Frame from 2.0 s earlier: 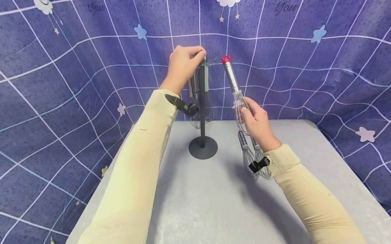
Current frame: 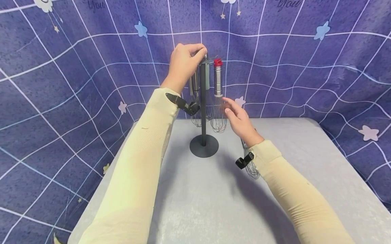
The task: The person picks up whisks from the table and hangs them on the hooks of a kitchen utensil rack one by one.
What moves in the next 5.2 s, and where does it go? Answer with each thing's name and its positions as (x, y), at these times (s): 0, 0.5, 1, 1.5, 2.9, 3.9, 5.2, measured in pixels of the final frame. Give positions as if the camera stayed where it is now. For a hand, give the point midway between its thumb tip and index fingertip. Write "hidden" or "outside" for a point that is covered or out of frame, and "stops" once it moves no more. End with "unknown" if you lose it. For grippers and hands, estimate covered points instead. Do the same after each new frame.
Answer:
steel whisk with red cap: (260, 151) (260, 151) (260, 151) (260, 151) (261, 150) (262, 149) (264, 131)
right hand: (221, 104) (223, 105) (230, 105) (239, 107) (255, 142) (255, 147) (257, 127)

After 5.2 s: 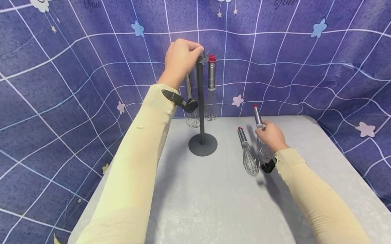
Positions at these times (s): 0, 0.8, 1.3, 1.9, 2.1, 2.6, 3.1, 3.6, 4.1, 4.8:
steel whisk with red cap: (261, 130) (257, 121) (255, 117) (252, 113) (251, 111) (250, 107) (248, 104) (246, 102) (242, 100) (237, 97)
right hand: (255, 126) (252, 115) (250, 111) (247, 106) (247, 105) (246, 102) (243, 99) (241, 98) (238, 96) (233, 93)

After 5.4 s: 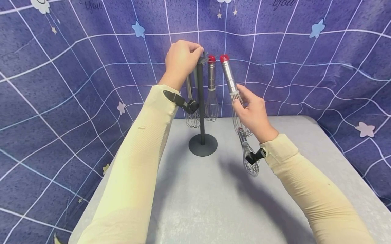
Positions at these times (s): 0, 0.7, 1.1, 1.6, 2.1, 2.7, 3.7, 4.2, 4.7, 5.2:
steel whisk with red cap: (235, 95) (230, 96) (227, 97) (223, 97) (217, 97) (215, 95) stops
right hand: (230, 92) (225, 94) (222, 95) (218, 97) (214, 96) (212, 96) (220, 96) (231, 102) (233, 127) (237, 134)

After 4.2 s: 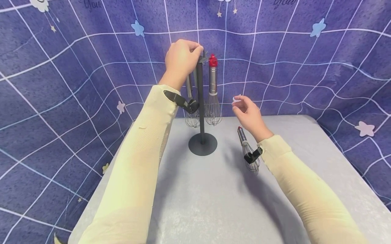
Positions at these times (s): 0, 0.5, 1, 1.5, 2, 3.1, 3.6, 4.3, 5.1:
steel whisk with red cap: (246, 146) (246, 146) (246, 146) (246, 146) (246, 147) (247, 145) (248, 138) (248, 124) (247, 113)
left hand: (198, 47) (198, 47) (198, 49) (195, 50) (195, 50) (196, 50) (196, 50) (196, 50) (194, 56)
right hand: (230, 103) (232, 127) (237, 134) (240, 141) (240, 144) (241, 141) (242, 132) (242, 119) (240, 107)

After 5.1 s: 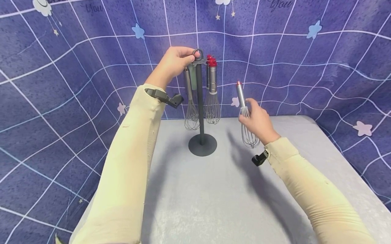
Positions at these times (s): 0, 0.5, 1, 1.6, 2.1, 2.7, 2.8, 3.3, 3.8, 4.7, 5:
steel whisk with red cap: (245, 113) (245, 109) (244, 106) (244, 102) (241, 98) (238, 95) (237, 95) (232, 97) (229, 98) (220, 99) (217, 99)
right hand: (239, 107) (239, 104) (239, 101) (238, 97) (236, 93) (232, 91) (231, 91) (226, 93) (222, 95) (214, 96) (210, 95)

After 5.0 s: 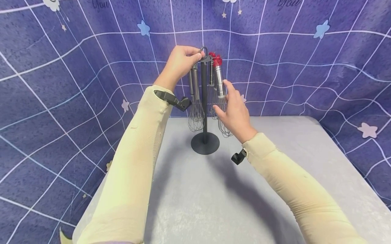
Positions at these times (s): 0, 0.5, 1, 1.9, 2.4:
left hand: (200, 55) (199, 55) (199, 55) (192, 52) (176, 65)
right hand: (215, 93) (212, 93) (213, 94) (239, 83) (256, 83)

